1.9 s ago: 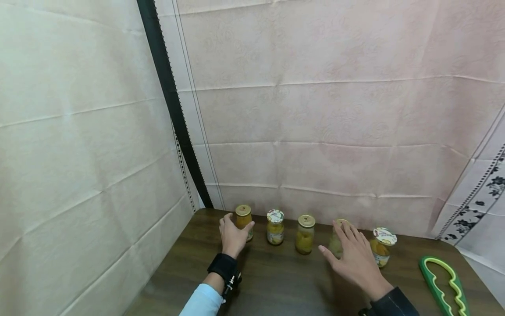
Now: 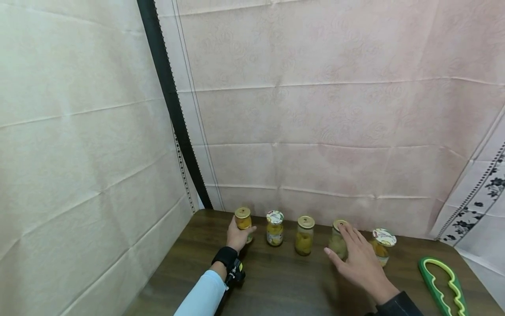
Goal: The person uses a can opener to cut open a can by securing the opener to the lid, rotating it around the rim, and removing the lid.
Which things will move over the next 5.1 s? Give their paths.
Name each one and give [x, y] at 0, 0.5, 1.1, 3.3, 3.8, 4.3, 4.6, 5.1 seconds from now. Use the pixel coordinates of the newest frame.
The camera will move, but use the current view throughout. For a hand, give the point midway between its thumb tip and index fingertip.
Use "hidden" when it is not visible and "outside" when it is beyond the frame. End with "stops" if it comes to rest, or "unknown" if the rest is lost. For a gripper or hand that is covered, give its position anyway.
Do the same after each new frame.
slim glass jar of orange food with green label: [245, 225] [254, 235] [272, 254] [276, 262] [277, 265] [279, 264] [282, 266] [285, 269]
gold metal lid with white underside: [242, 212] [253, 221] [273, 238] [280, 249] [281, 253] [282, 252] [286, 253] [289, 256]
green jar opener: [444, 288] [444, 288] [444, 288] hidden hidden [452, 253] [410, 246] [354, 252]
left hand: [248, 220] [260, 228] [280, 245] [288, 256] [287, 260] [289, 258] [292, 260] [296, 264]
right hand: [329, 236] [333, 240] [346, 247] unknown

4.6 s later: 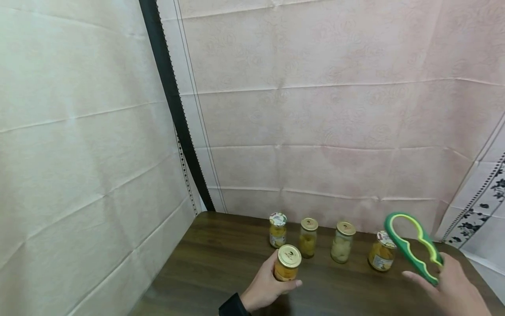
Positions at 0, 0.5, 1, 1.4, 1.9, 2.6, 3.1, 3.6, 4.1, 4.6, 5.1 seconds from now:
slim glass jar of orange food with green label: [286, 269] [290, 272] [295, 273] [303, 278] [305, 282] [305, 287] [307, 301] [310, 301] [310, 303] [300, 294] [289, 281]
gold metal lid with white underside: [290, 256] [293, 259] [299, 260] [310, 261] [314, 265] [314, 269] [315, 279] [316, 280] [317, 280] [323, 271] [329, 272]
green jar opener: [415, 248] [358, 255] [338, 259] [313, 261] [308, 264] [308, 267] [307, 278] [309, 279] [310, 278] [315, 269] [321, 270]
left hand: [295, 263] [300, 267] [306, 269] [313, 271] [318, 272] [318, 279] [321, 296] [322, 298] [319, 301] [310, 299] [297, 277]
right hand: [414, 268] [379, 269] [359, 273] [338, 269] [331, 271] [331, 280] [328, 283] [328, 284] [327, 283] [336, 273] [342, 275]

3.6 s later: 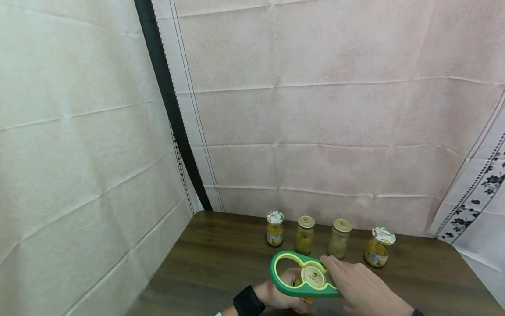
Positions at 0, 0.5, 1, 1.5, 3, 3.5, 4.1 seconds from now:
slim glass jar of orange food with green label: [307, 298] [307, 299] [297, 290] [286, 278] [246, 235] [245, 225] [246, 224]
gold metal lid with white underside: [313, 276] [314, 276] [320, 267] [325, 269] [335, 270] stops
green jar opener: [306, 276] [307, 274] [313, 266] [318, 267] [329, 268] stops
left hand: [320, 294] [316, 297] [308, 295] [295, 274] [249, 236] [248, 228] [248, 227]
right hand: [325, 280] [324, 279] [333, 269] [338, 271] [347, 275] stops

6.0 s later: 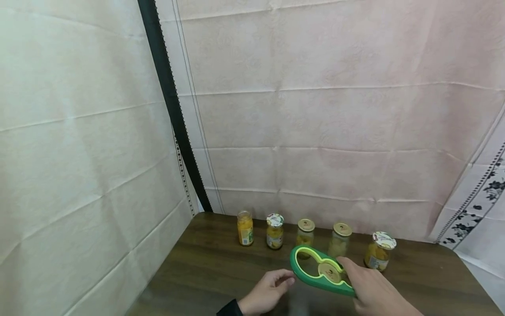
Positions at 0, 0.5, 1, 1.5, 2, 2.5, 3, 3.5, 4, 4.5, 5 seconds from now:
gold metal lid with white underside: [329, 273] [317, 273] [319, 273] [313, 269] [281, 269] [268, 262] [245, 273] [244, 274] [245, 271] [245, 262] [245, 262]
green jar opener: [324, 270] [312, 271] [313, 271] [316, 268] [339, 259] [342, 264] [342, 267] [341, 270] [342, 270] [340, 271] [338, 273]
left hand: [294, 278] [314, 265] [316, 264] [314, 262] [281, 259] [267, 258] [249, 273] [244, 276] [245, 273] [245, 265] [246, 264]
right hand: [342, 278] [328, 275] [328, 274] [334, 272] [356, 266] [362, 273] [361, 277] [361, 279] [361, 281] [360, 283] [359, 284]

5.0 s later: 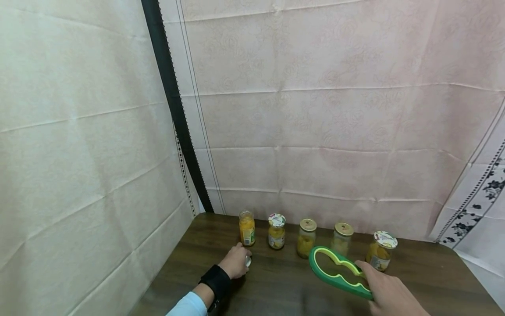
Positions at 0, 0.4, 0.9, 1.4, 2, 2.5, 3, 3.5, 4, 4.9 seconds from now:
green jar opener: [341, 272] [342, 268] [340, 262] [341, 268] [343, 266] [342, 264] [336, 263] [335, 262] [327, 255] [313, 258]
small glass jar of yellow food with pale label: [277, 234] [277, 234] [277, 234] [277, 234] [277, 234] [277, 234] [277, 231] [277, 232] [288, 249] [309, 277]
white patterned jar lid: [277, 219] [277, 219] [277, 219] [277, 219] [277, 219] [277, 219] [277, 220] [276, 220] [290, 236] [317, 259]
left hand: [248, 264] [248, 262] [250, 261] [258, 284] [262, 283] [270, 257] [276, 230] [275, 227] [290, 245] [314, 271]
right hand: [361, 283] [362, 275] [368, 273] [365, 283] [365, 285] [364, 282] [358, 281] [359, 279] [354, 269] [340, 269]

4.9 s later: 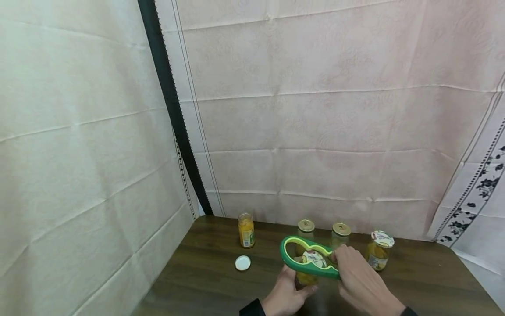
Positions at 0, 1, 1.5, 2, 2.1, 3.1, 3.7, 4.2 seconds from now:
green jar opener: [310, 258] [310, 262] [311, 265] [313, 276] [313, 276] [325, 269] [325, 273] [326, 274]
small glass jar of yellow food with pale label: [306, 276] [306, 281] [306, 283] [309, 297] [310, 298] [303, 295] [291, 280] [282, 262]
white patterned jar lid: [314, 259] [315, 263] [316, 266] [319, 275] [319, 275] [331, 269] [332, 275] [332, 276]
left hand: [312, 271] [313, 275] [313, 277] [315, 285] [316, 287] [306, 288] [296, 277] [286, 258]
right hand: [337, 268] [335, 275] [331, 271] [329, 274] [331, 274] [341, 273] [344, 277] [345, 279]

